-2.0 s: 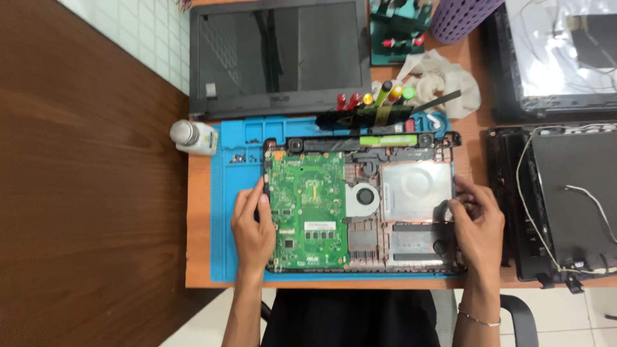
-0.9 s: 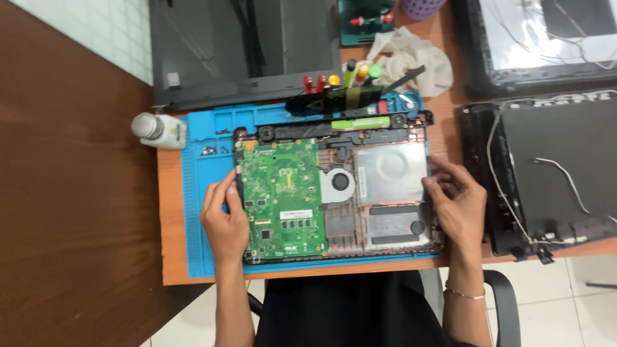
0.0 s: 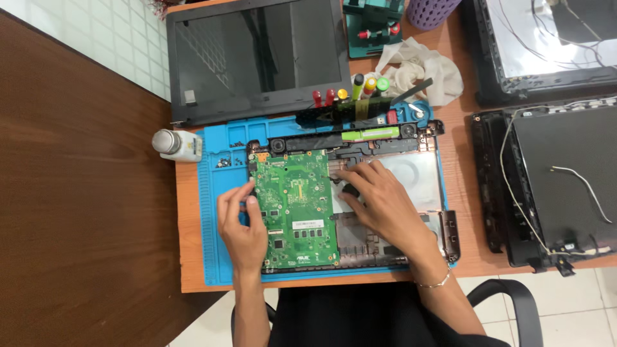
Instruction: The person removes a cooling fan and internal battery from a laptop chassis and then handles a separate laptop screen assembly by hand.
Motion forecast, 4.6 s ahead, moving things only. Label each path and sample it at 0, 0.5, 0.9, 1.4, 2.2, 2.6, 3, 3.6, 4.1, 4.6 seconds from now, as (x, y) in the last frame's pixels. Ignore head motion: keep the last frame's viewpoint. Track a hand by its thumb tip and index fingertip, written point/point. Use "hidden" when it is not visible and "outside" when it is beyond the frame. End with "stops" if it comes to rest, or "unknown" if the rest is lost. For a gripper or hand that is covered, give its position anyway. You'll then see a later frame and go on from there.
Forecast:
left hand: (251, 197)/(253, 183) (288, 192)/(289, 182) (310, 188)/(313, 180) (312, 190)/(315, 179) (313, 189)/(317, 178) (314, 188)/(315, 172) (319, 193)/(321, 177) (322, 198)/(325, 184) stops
right hand: (342, 199)/(339, 173) (334, 182)/(335, 173) (334, 182)/(339, 175) (335, 178)/(338, 171) (344, 174)/(347, 171) (354, 186)/(344, 171) (355, 216)/(360, 180) (355, 214)/(362, 182) (357, 215)/(363, 182) (355, 210)/(362, 184)

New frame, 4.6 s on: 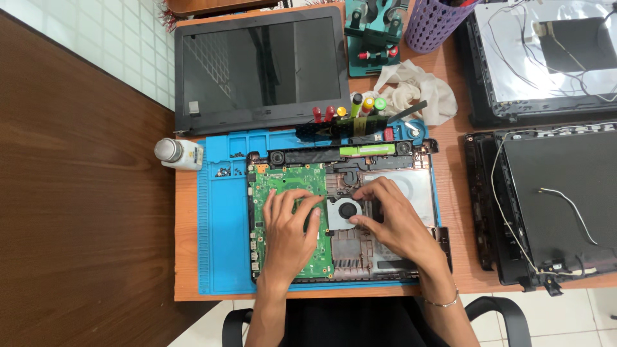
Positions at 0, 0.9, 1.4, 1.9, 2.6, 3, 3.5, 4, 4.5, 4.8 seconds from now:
silver laptop cooling fan: (344, 212) (343, 211) (343, 208) (342, 209) (338, 209) (326, 203) (281, 156) (261, 81) (271, 93) (271, 92)
left hand: (318, 211)/(319, 198) (323, 219)/(322, 199) (325, 218)/(325, 195) (323, 220)/(324, 198) (320, 220)/(321, 200) (307, 216)/(307, 193) (260, 171)/(257, 144) (245, 88)/(244, 71) (254, 91)/(257, 82) (256, 93)/(257, 84)
right hand: (350, 223)/(358, 197) (359, 211)/(355, 194) (359, 210)/(359, 195) (360, 209)/(360, 194) (357, 209)/(356, 192) (345, 202)/(343, 186) (309, 159)/(304, 139) (297, 74)/(283, 68) (294, 94)/(293, 92) (292, 97)/(287, 84)

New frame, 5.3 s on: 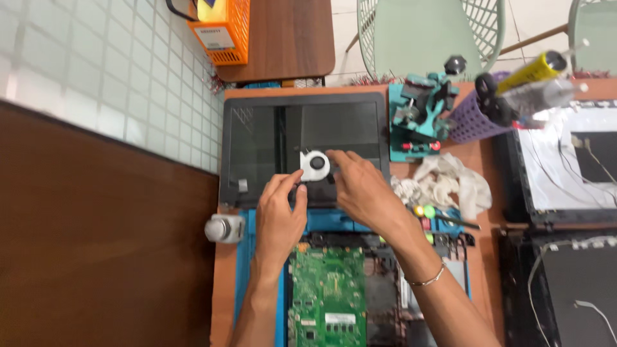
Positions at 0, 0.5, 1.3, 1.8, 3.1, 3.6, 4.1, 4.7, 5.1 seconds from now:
left hand: (302, 187)/(301, 171) (340, 260)/(341, 247) (359, 307)/(360, 293) (359, 299)/(360, 288) (326, 293)/(328, 282) (324, 290)/(326, 281) (323, 287)/(327, 277) (323, 282)/(327, 272) (322, 279)/(327, 270)
right hand: (342, 176)/(331, 154) (381, 264)/(379, 247) (397, 311)/(394, 287) (398, 301)/(396, 279) (383, 281)/(381, 262) (370, 259)/(369, 253) (365, 257)/(370, 255) stops

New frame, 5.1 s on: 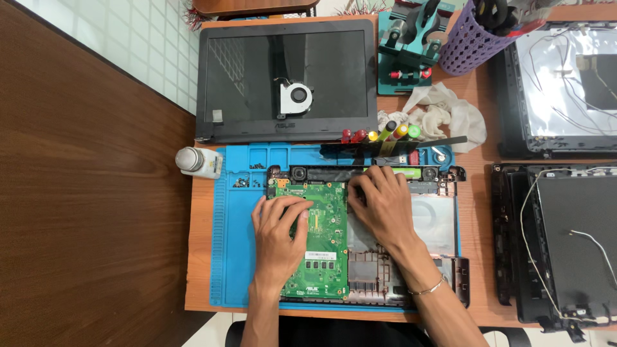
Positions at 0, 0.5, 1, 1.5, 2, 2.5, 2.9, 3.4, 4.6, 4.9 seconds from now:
left hand: (305, 214)/(310, 206) (329, 203)/(328, 178) (332, 200)/(331, 178) (338, 203)/(332, 179) (327, 184)/(332, 169) (326, 190)/(329, 174) (325, 194)/(328, 179) stops
right hand: (351, 192)/(355, 186) (359, 193)/(355, 165) (361, 191)/(354, 156) (364, 189)/(354, 157) (364, 190)/(354, 158) (353, 190)/(350, 159) (351, 189)/(348, 157) (350, 189)/(345, 163) (350, 190)/(340, 157) (351, 194)/(339, 157)

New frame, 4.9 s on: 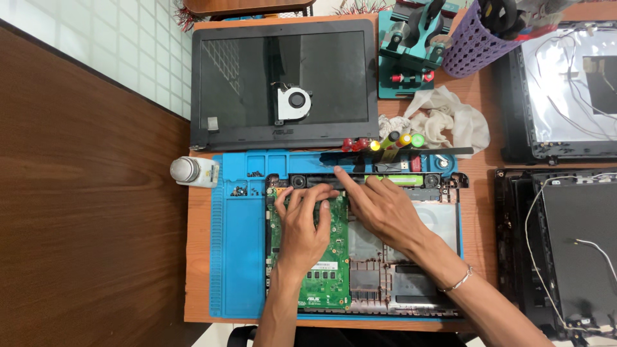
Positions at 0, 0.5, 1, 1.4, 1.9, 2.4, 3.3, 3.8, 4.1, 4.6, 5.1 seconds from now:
right hand: (353, 203)/(341, 166) (355, 199)/(345, 174) (355, 200)/(345, 175) (355, 200)/(346, 176) (357, 207)/(342, 175) (357, 208)/(344, 179) (357, 205)/(343, 169) stops

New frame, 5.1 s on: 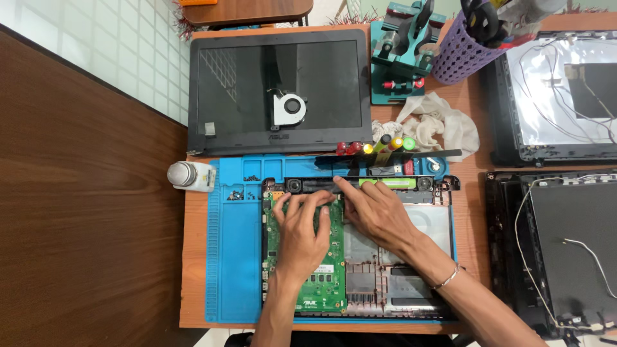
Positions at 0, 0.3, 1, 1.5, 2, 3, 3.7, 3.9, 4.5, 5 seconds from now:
right hand: (351, 201)/(340, 175) (350, 200)/(341, 175) (352, 203)/(347, 167) (354, 203)/(349, 166) (354, 203)/(348, 167) (349, 206)/(342, 171) stops

